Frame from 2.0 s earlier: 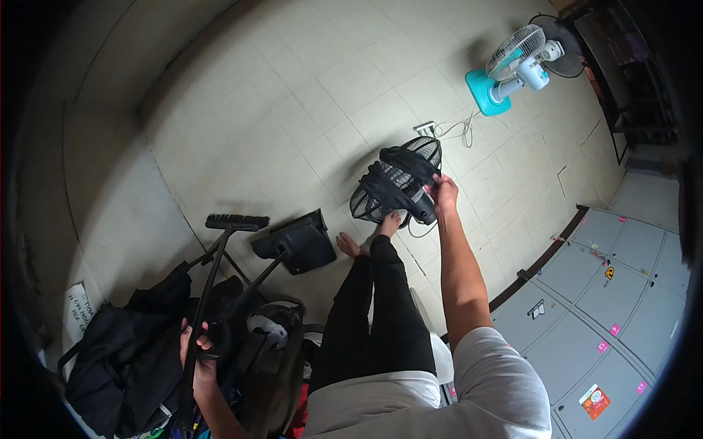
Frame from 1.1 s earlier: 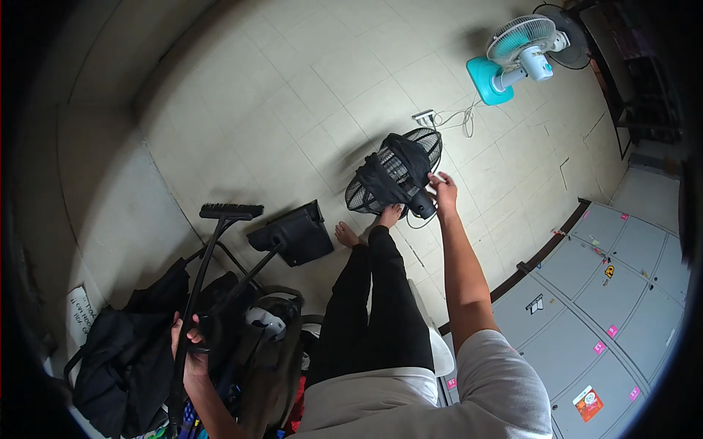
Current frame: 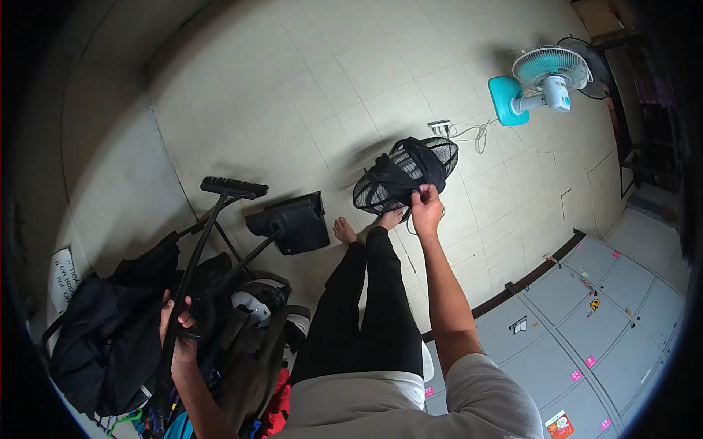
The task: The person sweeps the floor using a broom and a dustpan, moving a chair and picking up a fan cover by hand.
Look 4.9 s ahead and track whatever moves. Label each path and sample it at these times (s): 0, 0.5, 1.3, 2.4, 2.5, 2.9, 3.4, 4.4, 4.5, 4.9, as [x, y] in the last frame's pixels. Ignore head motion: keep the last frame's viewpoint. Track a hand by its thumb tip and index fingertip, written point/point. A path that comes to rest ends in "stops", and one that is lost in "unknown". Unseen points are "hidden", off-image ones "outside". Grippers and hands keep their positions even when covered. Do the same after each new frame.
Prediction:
black long-handled broom: [197, 255] [197, 257] [199, 262] [200, 246] [199, 244] [200, 246] [199, 239] [208, 241] [207, 233] [299, 135]
black long-handled dustpan: [277, 233] [276, 232] [278, 233] [288, 234] [288, 233] [289, 229] [289, 228] [278, 239] [289, 230] [286, 184]
black floor fan: [405, 179] [405, 179] [405, 179] [405, 179] [405, 179] [406, 180] [422, 200] stops
black cloth garment: [426, 165] [425, 165] [417, 166] [416, 169] [416, 169] [418, 173] [434, 199] [442, 199] stops
left hand: [165, 302]/[166, 288] [166, 303]/[167, 290] [168, 305]/[168, 292] [160, 297]/[166, 285] [158, 297]/[165, 284] [157, 295]/[163, 282] [155, 290]/[163, 278] [195, 303]/[184, 289] [196, 299]/[186, 286] [142, 243]/[133, 220]
right hand: [414, 193]/[419, 193] [417, 193]/[420, 191] [428, 199]/[437, 192] [447, 189]/[433, 187] [444, 190]/[431, 190] [435, 192]/[425, 183] [451, 216]/[441, 207] [196, 283]/[216, 285] [190, 278]/[207, 283] [319, 224]/[323, 221]

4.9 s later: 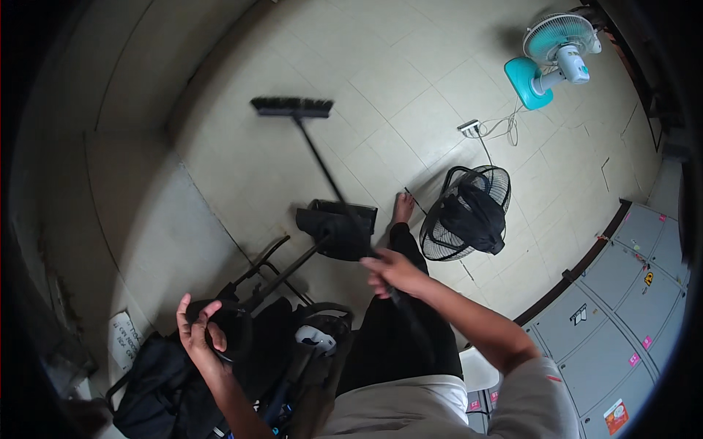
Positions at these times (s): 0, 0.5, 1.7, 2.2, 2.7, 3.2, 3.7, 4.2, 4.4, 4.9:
black long-handled broom: [330, 181] [433, 128] [443, 137] [505, 167] [417, 167] [366, 166] [413, 102] [344, 152] [357, 102] [288, 128]
black long-handled dustpan: [326, 237] [319, 161] [310, 142] [313, 146] [314, 145] [303, 143] [289, 147] [279, 154] [267, 148] [242, 155]
left hand: [200, 315]/[187, 294] [178, 192]/[172, 172] [152, 166]/[152, 145] [153, 164]/[153, 142] [153, 159]/[156, 138] [151, 168]/[155, 161] [147, 199]/[154, 193] [143, 222]/[150, 219] [143, 226]/[149, 220] [148, 245]/[157, 240]
right hand: [367, 265]/[370, 259] [426, 168]/[430, 168] [448, 195]/[448, 190] [481, 190]/[484, 193] [421, 230]/[419, 226] [361, 234]/[369, 228] [420, 134]/[423, 130] [383, 199]/[383, 199] [381, 135]/[382, 129] [330, 155]/[334, 155]

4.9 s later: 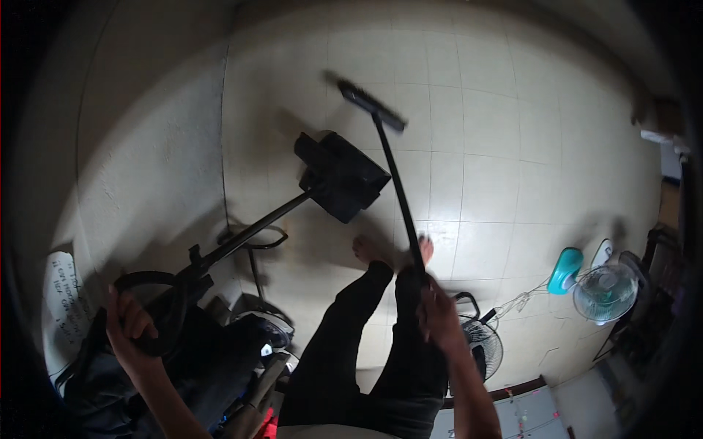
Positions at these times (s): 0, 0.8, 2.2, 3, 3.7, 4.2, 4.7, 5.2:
black long-handled broom: [398, 187] [378, 121] [274, 5] [351, 104] [390, 170] [433, 247] [362, 245] [425, 195]
black long-handled dustpan: [319, 189] [272, 159] [258, 166] [254, 167] [220, 168] [223, 168] [231, 174] [241, 180]
left hand: [108, 288]/[120, 267] [123, 325]/[132, 316] [154, 371]/[162, 365] [156, 362]/[164, 356] [118, 329]/[124, 307] [51, 275]/[62, 256] [38, 253]/[51, 242] [61, 215]/[73, 202]
right hand: [426, 295]/[423, 280] [495, 212]/[493, 221] [294, 17]/[300, 22] [489, 60]/[479, 73] [529, 246]/[521, 242] [545, 350]/[534, 342] [446, 269]/[431, 271] [526, 302]/[512, 288]

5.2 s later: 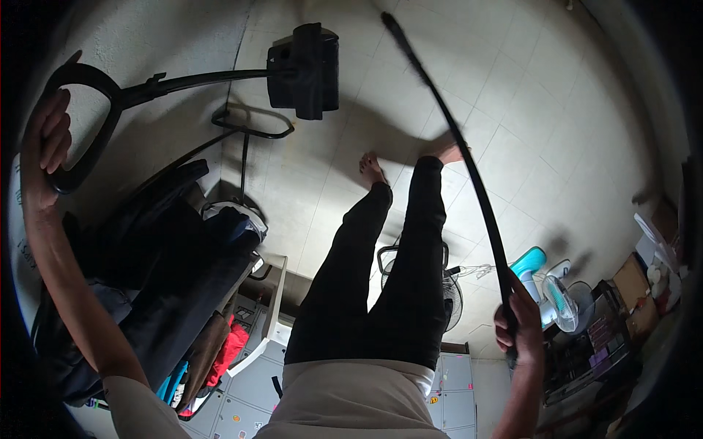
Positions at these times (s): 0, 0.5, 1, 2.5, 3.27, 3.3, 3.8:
black long-handled broom: [467, 159] [354, 170] [390, 149] [573, 225] [630, 167] [626, 164] [573, 196]
black long-handled dustpan: [282, 72] [292, 74] [307, 72] [524, 135] [596, 112] [596, 112] [599, 97]
left hand: [42, 111]/[60, 88] [57, 87]/[73, 58] [51, 89]/[68, 57] unknown
right hand: [514, 292]/[503, 274] [393, 281]/[385, 257] [384, 255]/[388, 232] [534, 231]/[536, 230] [606, 185]/[602, 184] [608, 176]/[604, 176] [556, 314]/[545, 296]

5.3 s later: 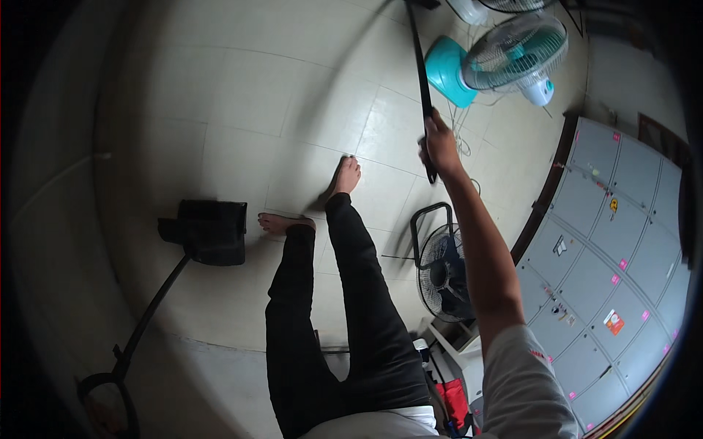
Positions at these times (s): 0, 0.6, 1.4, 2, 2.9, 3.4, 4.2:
black long-handled broom: [422, 71] [431, 228] [454, 255] [428, 172] [298, 266] [438, 211] [268, 275]
black long-handled dustpan: [194, 248] [214, 237] [212, 244] [201, 245] [201, 245] [197, 242] [183, 251]
left hand: [112, 391]/[115, 387] [72, 361]/[78, 365] unknown
right hand: [429, 119]/[432, 109] [429, 340]/[427, 328] [421, 321]/[421, 310] [414, 308]/[414, 286] [368, 348]/[356, 332] [455, 332]/[446, 317] [373, 361]/[360, 343]

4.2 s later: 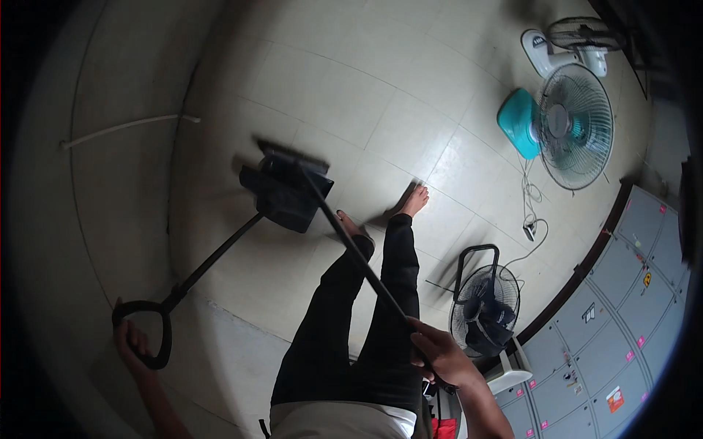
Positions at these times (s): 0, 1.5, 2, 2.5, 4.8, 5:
black long-handled broom: [349, 244] [486, 123] [475, 89] [529, 60] outside outside
black long-handled dustpan: [271, 205] [328, 119] hidden hidden hidden outside
left hand: [121, 320]/[118, 301] [60, 182]/[77, 135] unknown
right hand: [415, 341]/[405, 326] [509, 250]/[511, 230] [481, 171]/[484, 162] [544, 133]/[538, 128] outside outside

